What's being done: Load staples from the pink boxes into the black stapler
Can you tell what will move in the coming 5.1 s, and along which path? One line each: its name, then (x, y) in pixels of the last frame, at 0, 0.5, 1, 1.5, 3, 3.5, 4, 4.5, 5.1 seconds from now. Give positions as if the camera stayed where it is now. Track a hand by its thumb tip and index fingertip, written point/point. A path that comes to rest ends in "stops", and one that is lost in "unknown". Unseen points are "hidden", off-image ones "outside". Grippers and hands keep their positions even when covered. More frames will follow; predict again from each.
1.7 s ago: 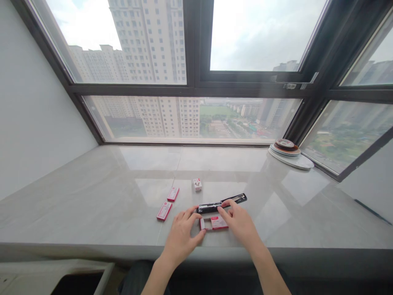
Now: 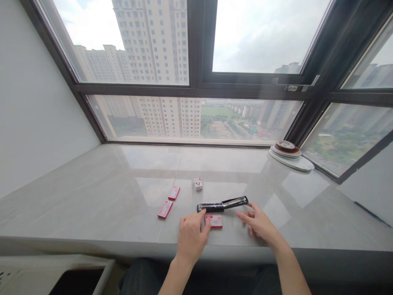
black stapler: (221, 206) (214, 204) (209, 204) (210, 205) (168, 199) stops
pink staple box: (214, 221) (214, 221) (201, 219) (176, 207) hidden (158, 207) stops
small white patterned box: (198, 184) (198, 184) (198, 184) (198, 184) (162, 190) stops
left hand: (207, 219)/(208, 211) (211, 219)/(209, 214) (204, 222)/(202, 220) (179, 208)/(178, 204) (159, 202)/(165, 193) (199, 209)/(202, 198) (204, 213)/(204, 199) stops
right hand: (239, 210)/(241, 206) (209, 202)/(213, 197) (207, 207)/(211, 201) (208, 207)/(212, 203) (169, 195)/(169, 195) (219, 207)/(217, 195) unknown

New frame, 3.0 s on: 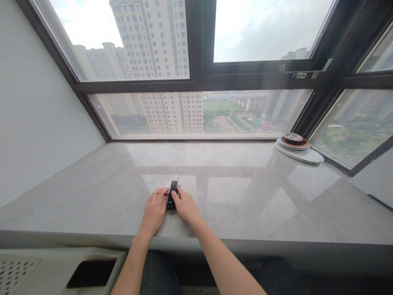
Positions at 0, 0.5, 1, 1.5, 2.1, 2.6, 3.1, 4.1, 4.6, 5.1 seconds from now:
left hand: (165, 198)/(169, 190) (204, 205)/(206, 193) (209, 208)/(209, 194) stops
right hand: (174, 191)/(173, 191) (224, 203)/(221, 191) unknown

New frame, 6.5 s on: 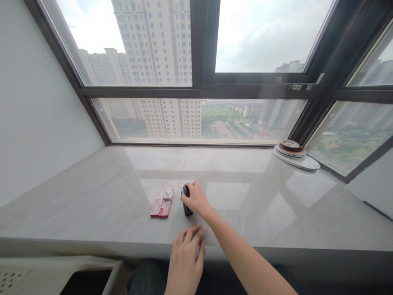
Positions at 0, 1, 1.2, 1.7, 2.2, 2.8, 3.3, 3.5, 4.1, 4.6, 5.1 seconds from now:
black stapler: (187, 202) (217, 201) (218, 200) (218, 200) (218, 200) (218, 200) (218, 200) (218, 200) (222, 205) (221, 204) (225, 207)
pink staple box: (165, 209) (165, 209) (165, 209) (207, 222) (231, 221) (220, 220) (232, 222) (227, 222) stops
silver strip of staples: hidden hidden hidden hidden (222, 222) (222, 216) (227, 220) (227, 220) (211, 209) (211, 207) hidden
left hand: (200, 244)/(206, 230) (204, 217)/(204, 204) (187, 213)/(185, 201) (204, 226)/(206, 214) (218, 227)/(219, 211) (217, 227)/(219, 212) (220, 219)/(222, 214) (208, 210)/(209, 206) (208, 215)/(205, 208) stops
right hand: (184, 196)/(185, 187) (242, 194)/(236, 191) (246, 203)/(242, 199) (224, 219)/(221, 223) (238, 216)/(242, 221) (227, 218)/(223, 218) (236, 227)/(233, 220) (231, 222)/(228, 213) (212, 207)/(209, 207) (215, 210)/(216, 207) (240, 210)/(239, 208)

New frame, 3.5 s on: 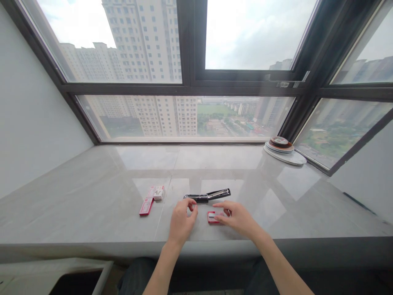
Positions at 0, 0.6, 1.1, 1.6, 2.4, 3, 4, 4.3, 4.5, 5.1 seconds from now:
black stapler: (207, 197) (210, 201) (209, 200) (213, 202) (204, 199) (223, 205) (210, 206) stops
pink staple box: (215, 218) (215, 218) (215, 218) (215, 218) (215, 218) (194, 210) (202, 218) stops
pink staple box: (146, 206) (146, 206) (146, 206) (146, 206) (146, 206) (146, 206) (174, 215) (201, 211) (204, 212) (203, 214)
silver strip of staples: (213, 216) (198, 204) (199, 203) hidden hidden hidden hidden hidden hidden hidden
left hand: (196, 206)/(196, 202) (196, 211)/(193, 204) (195, 210)/(193, 204) (196, 210)/(194, 204) (186, 207)/(194, 197) (191, 220)/(196, 199) (177, 221)/(173, 206) (204, 224)/(202, 205) (211, 228)/(209, 206) (152, 202)/(153, 189)
right hand: (217, 217)/(215, 208) (200, 203)/(197, 203) (202, 205)/(203, 203) (226, 204)/(226, 203) (205, 199)/(205, 197) (224, 200)/(219, 198) (213, 204)/(215, 197) (212, 205)/(213, 199) (212, 205)/(211, 204) (213, 205)/(212, 203)

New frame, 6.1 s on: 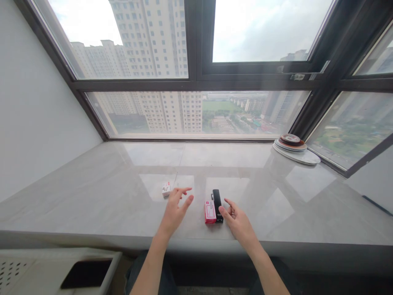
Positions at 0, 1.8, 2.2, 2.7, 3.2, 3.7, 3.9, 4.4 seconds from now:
black stapler: (217, 206) hidden (271, 193) stops
pink staple box: (210, 222) (266, 202) stops
pink staple box: (210, 218) (266, 199) stops
pink staple box: (210, 210) (267, 194) stops
small white patterned box: (166, 189) (258, 184) stops
left hand: (191, 199)/(188, 188) (257, 189)/(246, 183) (202, 205)/(204, 198) (196, 209)/(194, 195) stops

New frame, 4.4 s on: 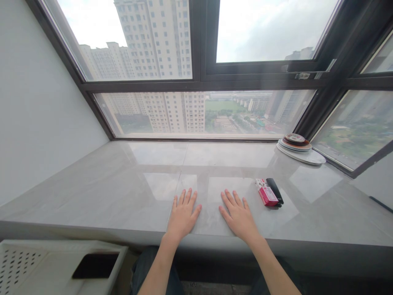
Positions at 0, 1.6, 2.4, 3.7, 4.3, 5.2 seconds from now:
black stapler: (275, 191) (275, 192) (223, 196) (225, 200) (216, 200) (225, 197)
pink staple box: (268, 201) (268, 201) hidden (207, 198) (216, 214) (215, 214)
pink staple box: (269, 193) (269, 193) (208, 194) (181, 186) stops
small white patterned box: (261, 184) (261, 184) (210, 183) stops

